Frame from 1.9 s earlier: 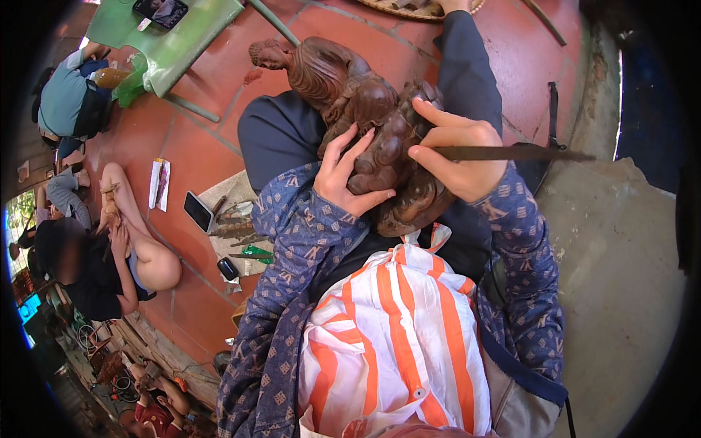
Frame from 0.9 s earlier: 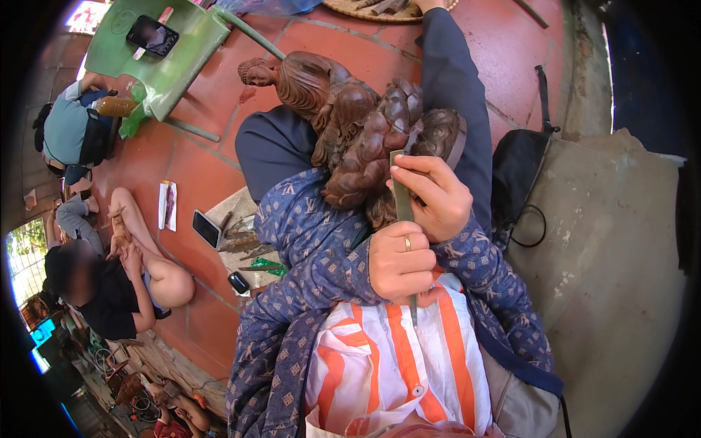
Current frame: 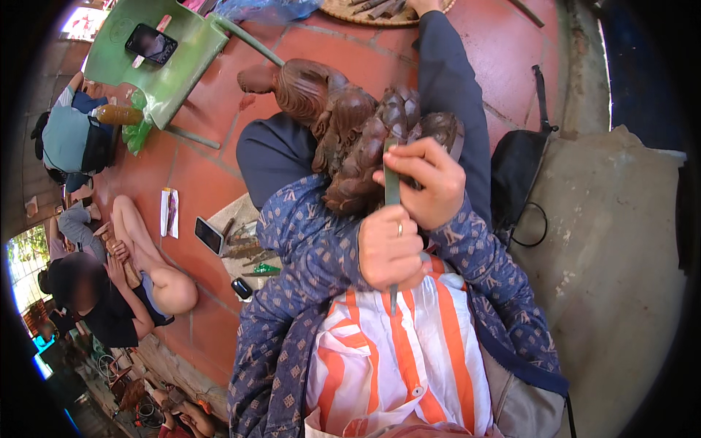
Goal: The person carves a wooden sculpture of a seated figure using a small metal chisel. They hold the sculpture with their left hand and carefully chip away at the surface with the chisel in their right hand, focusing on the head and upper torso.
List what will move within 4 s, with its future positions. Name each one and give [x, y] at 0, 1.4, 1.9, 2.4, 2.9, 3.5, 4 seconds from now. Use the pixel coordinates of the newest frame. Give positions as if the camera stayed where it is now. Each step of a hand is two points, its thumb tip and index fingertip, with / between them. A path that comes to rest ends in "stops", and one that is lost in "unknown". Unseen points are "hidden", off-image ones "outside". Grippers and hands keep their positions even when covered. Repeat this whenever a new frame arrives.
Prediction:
flat metal chisel: [393, 221] [411, 226] [423, 223] [425, 212] [420, 216] [444, 204] [457, 184]
left hand: [420, 265]/[394, 267] [445, 259]/[427, 264] [465, 254]/[444, 258] [468, 244]/[451, 248] [461, 251]/[440, 258] [500, 275]/[485, 245] [526, 231]/[502, 210]
right hand: [381, 173]/[390, 156] [388, 184]/[395, 166] [394, 189]/[400, 173] [394, 186]/[400, 169] [389, 185]/[397, 167] [407, 190]/[409, 167] [398, 172]/[408, 161]

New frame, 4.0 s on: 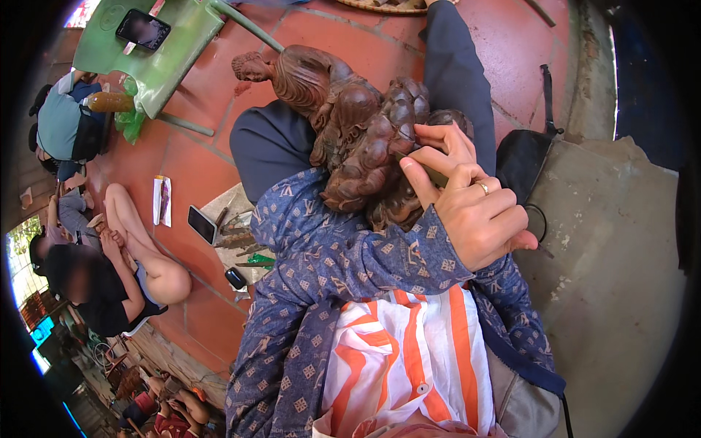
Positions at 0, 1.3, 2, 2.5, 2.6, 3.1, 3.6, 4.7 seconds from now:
flat metal chisel: [464, 192] [491, 177] [495, 166] [498, 168] [483, 169] [491, 167] [497, 192] [476, 206]
left hand: [531, 246]/[509, 224] [558, 208]/[538, 199] [566, 191]/[536, 184] [564, 186]/[538, 182] [556, 189]/[527, 185] [556, 189]/[531, 184] [381, 177]/[388, 93] [401, 175]/[398, 96]
right hand: [402, 173]/[414, 162] [426, 168]/[428, 151] [421, 163]/[420, 148] [425, 158]/[427, 148] [419, 156]/[420, 146] [423, 148]/[451, 151] [465, 163]/[468, 151] [424, 179]/[426, 173]

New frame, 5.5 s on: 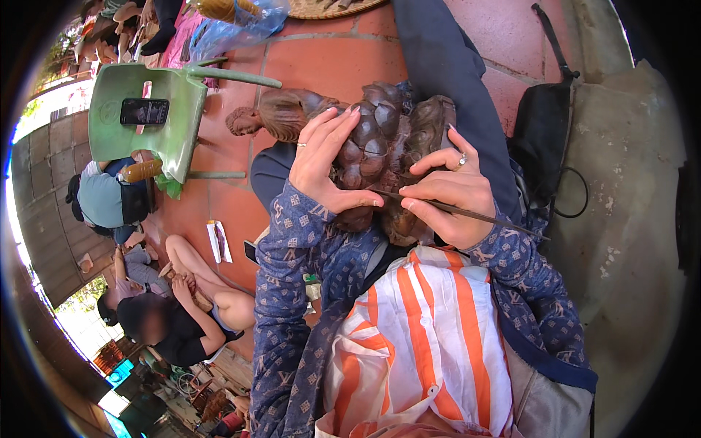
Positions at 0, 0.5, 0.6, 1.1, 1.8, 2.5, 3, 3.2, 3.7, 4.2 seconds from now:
flat metal chisel: [461, 211] [467, 211] [482, 205] [479, 201] [483, 202] [484, 189] [463, 204] [472, 201] [494, 180] [480, 196]
left hand: [384, 203]/[358, 112] [407, 191]/[360, 117] [413, 175]/[358, 109] [410, 177]/[384, 135] [402, 185]/[388, 135] [410, 174]/[386, 136] [402, 196]/[389, 139] [408, 189]/[388, 140] [414, 158]/[386, 132] [405, 184]/[384, 132]
right hand: [408, 204]/[408, 196] [417, 195]/[415, 187] [424, 187]/[423, 179] [424, 184]/[422, 173] [422, 187]/[420, 178] [432, 180]/[431, 167] [411, 196]/[410, 188] [417, 192]/[415, 181] [445, 166]/[446, 155] [417, 185]/[414, 176]

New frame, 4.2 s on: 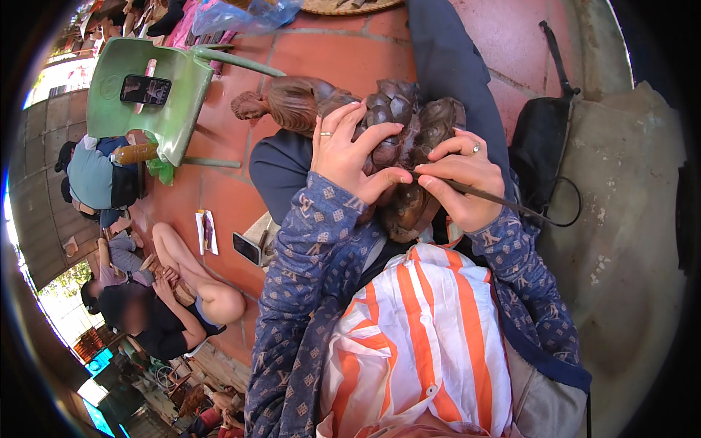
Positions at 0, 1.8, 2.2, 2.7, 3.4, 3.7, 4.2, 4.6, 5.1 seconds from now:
flat metal chisel: [484, 195] [465, 193] [482, 181] [479, 187] [496, 166] [535, 156] [476, 182] [473, 181] [484, 163]
left hand: [411, 179]/[394, 126] [401, 197]/[363, 98] [416, 171]/[370, 92] [409, 175]/[368, 90] [414, 149]/[365, 83] [306, 128]/[293, 108] [391, 182]/[331, 107] [398, 187]/[366, 114] [394, 184]/[365, 117]
right hand: [423, 181]/[421, 171] [425, 186]/[424, 179] [439, 167]/[437, 160] [433, 175]/[431, 168] [459, 155]/[457, 149] [511, 138]/[502, 134] [427, 165]/[430, 160] [399, 169]/[403, 164] [403, 159]/[407, 158]

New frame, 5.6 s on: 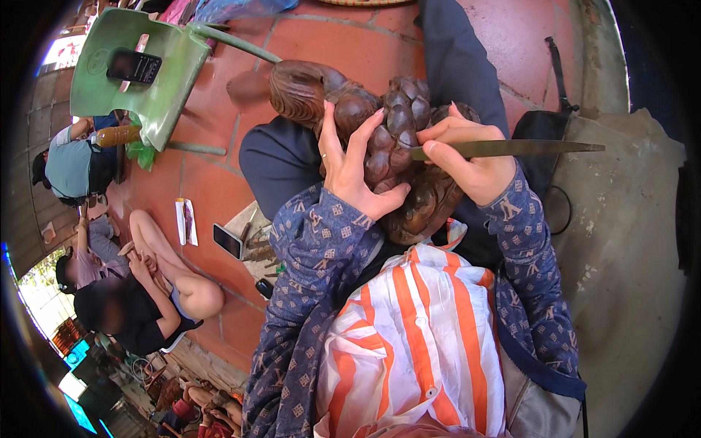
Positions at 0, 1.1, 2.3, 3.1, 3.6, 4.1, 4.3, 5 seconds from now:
dark wooden seated figure sculpture: hidden [371, 131] [376, 130] [375, 130] [374, 130] [375, 131] [375, 127] [385, 134]
flat metal chisel: [507, 148] [508, 125] [510, 183] [490, 193] [519, 189] [514, 197] [509, 194] [457, 232]
right hand: [427, 151]/[426, 152] [429, 134]/[429, 141] [449, 165]/[454, 164] [428, 172]/[430, 166] [465, 170]/[465, 166] [462, 177]/[462, 170] [472, 175]/[473, 164] [418, 203]/[419, 196]

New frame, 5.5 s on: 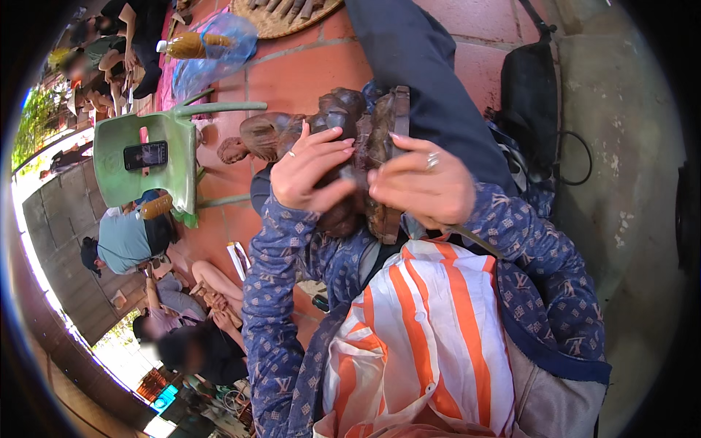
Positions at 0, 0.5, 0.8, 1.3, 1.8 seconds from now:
dark wooden seated figure sculpture: [335, 151] [332, 150] [331, 151] [326, 157] [320, 158]
flat metal chisel: [441, 222] [430, 219] [438, 216] [427, 201] [438, 187]
left hand: [353, 184]/[346, 142] [355, 187]/[334, 126] [358, 190]/[331, 122] [371, 186]/[348, 124] [385, 189]/[364, 131]
right hand: [395, 196]/[381, 186] [387, 203]/[371, 195] [390, 203]/[376, 194] [403, 191]/[388, 182] [402, 181]/[389, 175]

